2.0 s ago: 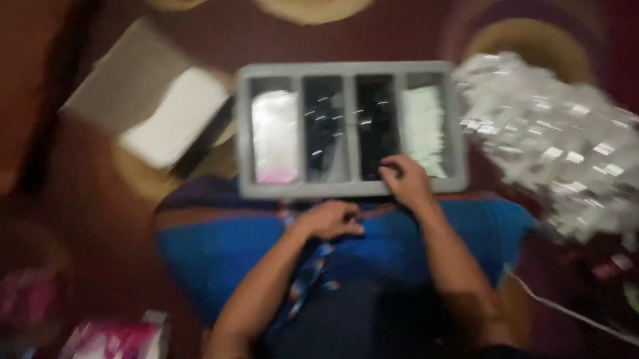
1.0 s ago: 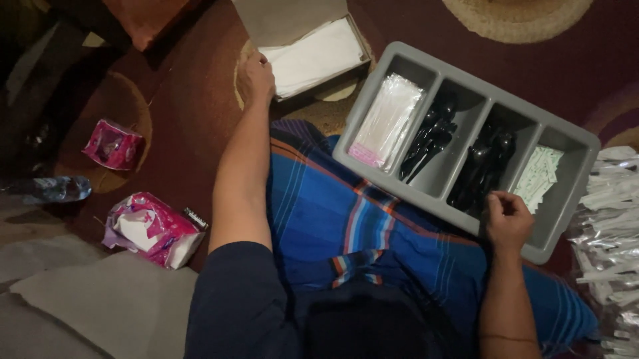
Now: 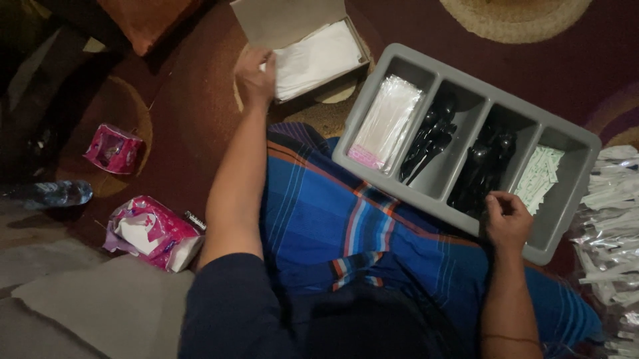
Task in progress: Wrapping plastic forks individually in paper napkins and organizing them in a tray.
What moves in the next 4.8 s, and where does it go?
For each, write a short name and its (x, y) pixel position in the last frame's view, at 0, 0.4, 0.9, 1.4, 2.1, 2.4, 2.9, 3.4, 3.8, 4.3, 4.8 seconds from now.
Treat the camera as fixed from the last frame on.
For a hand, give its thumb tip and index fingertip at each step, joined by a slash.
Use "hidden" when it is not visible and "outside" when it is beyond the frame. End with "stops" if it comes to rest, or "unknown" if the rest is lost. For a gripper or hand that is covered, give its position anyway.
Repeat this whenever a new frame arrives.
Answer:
white paper napkin: (315, 60) (323, 60) (458, 150) (467, 169) (499, 203) (499, 215) (514, 200) (524, 203) (531, 204) stops
left hand: (270, 56)/(272, 57) (286, 67)/(288, 63) (439, 139)/(442, 128) (421, 156)/(422, 153) (449, 208)/(450, 205) (455, 217)/(455, 215) (453, 213)/(452, 211) (455, 201)/(448, 200) (439, 177)/(437, 183) stops
right hand: (491, 199)/(493, 196) (489, 200)/(491, 195) (515, 227)/(486, 187) (489, 224)/(479, 216) (535, 227)/(531, 192) (516, 222)/(506, 197) (533, 219)/(542, 191) (512, 214)/(557, 193) stops

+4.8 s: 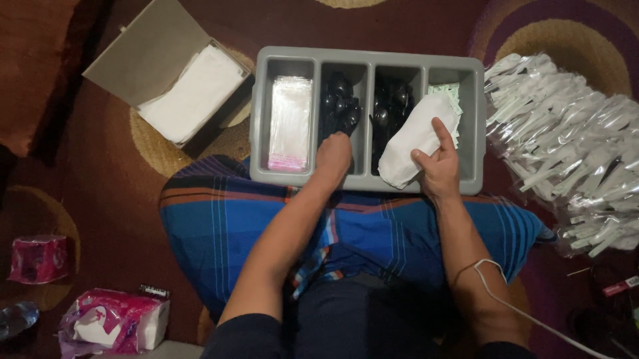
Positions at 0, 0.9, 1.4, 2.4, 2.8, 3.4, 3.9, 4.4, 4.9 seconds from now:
white paper napkin: (415, 140) (402, 139) (398, 145) (399, 147) (401, 145) (401, 146) (395, 157) stops
black plastic fork: hidden (402, 153) (396, 160) (398, 155) (400, 154) (396, 152) (396, 155) (390, 165) (388, 167)
left hand: (340, 145)/(339, 149) (395, 182)/(384, 173) (397, 177)/(383, 151) (393, 184)/(382, 173) (389, 180)/(378, 171) (385, 174)/(376, 168) stops
right hand: (407, 155)/(435, 121) (400, 155)/(424, 123) (392, 162)/(410, 126) (394, 160)/(414, 125) (397, 158)/(419, 123) (400, 157)/(421, 122) (413, 155)/(418, 133) (422, 156)/(417, 154) (415, 155)/(418, 162)

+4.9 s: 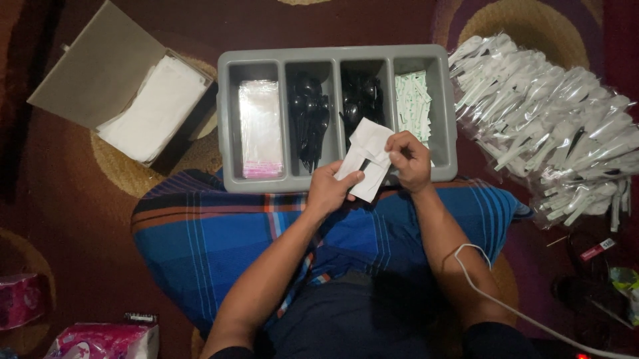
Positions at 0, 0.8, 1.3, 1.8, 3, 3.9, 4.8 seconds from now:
black plastic fork: (363, 166) (362, 166) (359, 163) (357, 161) (358, 167) (356, 172) (356, 179)
left hand: (362, 174)/(355, 168) (363, 174)/(356, 168) (361, 171)/(354, 165) (360, 169)/(353, 164) (358, 133)/(350, 125) (360, 142)/(362, 135) (354, 143)/(351, 137)
right hand: (389, 152)/(393, 157) (375, 149)/(383, 147) (369, 152)/(369, 141) (358, 164)/(362, 142) (354, 163)/(360, 140) (354, 169)/(356, 149) (352, 177)/(354, 156)

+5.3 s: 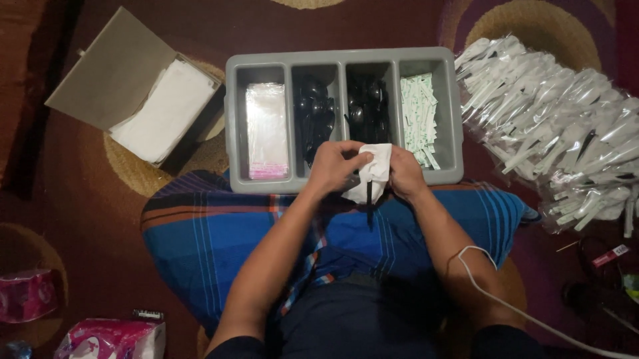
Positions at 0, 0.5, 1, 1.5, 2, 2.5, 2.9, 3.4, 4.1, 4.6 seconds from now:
white paper napkin: (371, 170) (368, 172) (366, 176) (366, 174) (363, 172) (363, 162) (353, 144) (347, 147) (347, 149) (349, 153)
black plastic fork: (369, 191) (368, 191) (364, 199) (365, 192) (363, 189) (360, 177) (355, 161) stops
left hand: (370, 158)/(366, 150) (369, 156)/(366, 150) (374, 164)/(367, 154) (370, 156)/(365, 152) (366, 155)/(363, 150) (360, 149)/(354, 145) (345, 129)/(340, 127) (340, 127)/(337, 127) (346, 130)/(342, 129) (352, 134)/(348, 132)
right hand: (385, 152)/(373, 157) (368, 161)/(372, 162) (369, 168)/(375, 166) (368, 168)/(372, 163) (368, 164)/(370, 164) (372, 160)/(371, 155) (368, 162)/(371, 155) (366, 172)/(367, 163) (353, 184)/(364, 139) (352, 189)/(357, 143)

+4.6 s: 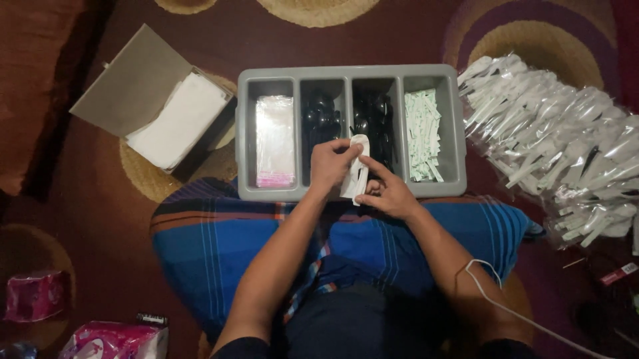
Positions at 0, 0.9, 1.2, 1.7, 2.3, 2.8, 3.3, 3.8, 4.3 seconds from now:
white paper napkin: (356, 168) (375, 149) (377, 147) stops
black plastic fork: (358, 176) (373, 159) (374, 157) (380, 154) hidden hidden hidden hidden hidden
left hand: (360, 149)/(355, 147) (361, 173)/(362, 164) (363, 172)/(361, 166) (369, 176)/(368, 170) (366, 177)/(367, 174) (370, 183)/(370, 180) (374, 183)/(370, 180) (369, 182)/(368, 173) (362, 181)/(360, 180)
right hand: (359, 202)/(365, 158) (365, 181)/(379, 140) (365, 180)/(382, 138) (370, 176)/(387, 138) (370, 176)/(387, 138) (371, 172)/(381, 144) stops

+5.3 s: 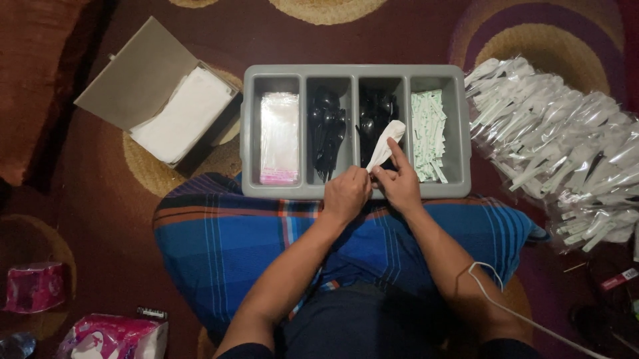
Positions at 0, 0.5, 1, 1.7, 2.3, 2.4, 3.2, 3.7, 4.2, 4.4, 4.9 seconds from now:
white paper napkin: (386, 144) (388, 143) (390, 142) (426, 133) (428, 133) (425, 133) (418, 136) (413, 135) (389, 147) (386, 148) (385, 151)
clear plastic sleeve: hidden hidden hidden hidden (278, 133) (278, 133) (277, 137) (279, 137) (359, 148) (372, 163) (368, 171)
left hand: (366, 175)/(362, 179) (368, 175)/(364, 181) (372, 178)/(369, 176) (332, 169)/(331, 163) (277, 162)/(278, 164) (274, 158)/(276, 161) (267, 137)/(265, 148) (280, 155)/(273, 144) (349, 181)/(351, 170) (367, 198)/(366, 184) (365, 194)/(356, 175)
right hand: (377, 168)/(391, 140) (374, 171)/(392, 139) (375, 171)/(395, 139) (404, 156)/(435, 127) (403, 155)/(436, 128) (403, 157)/(435, 128) (398, 156)/(427, 128) (395, 160)/(421, 130) (381, 176)/(397, 138) (378, 177)/(393, 140) (374, 184)/(391, 143)

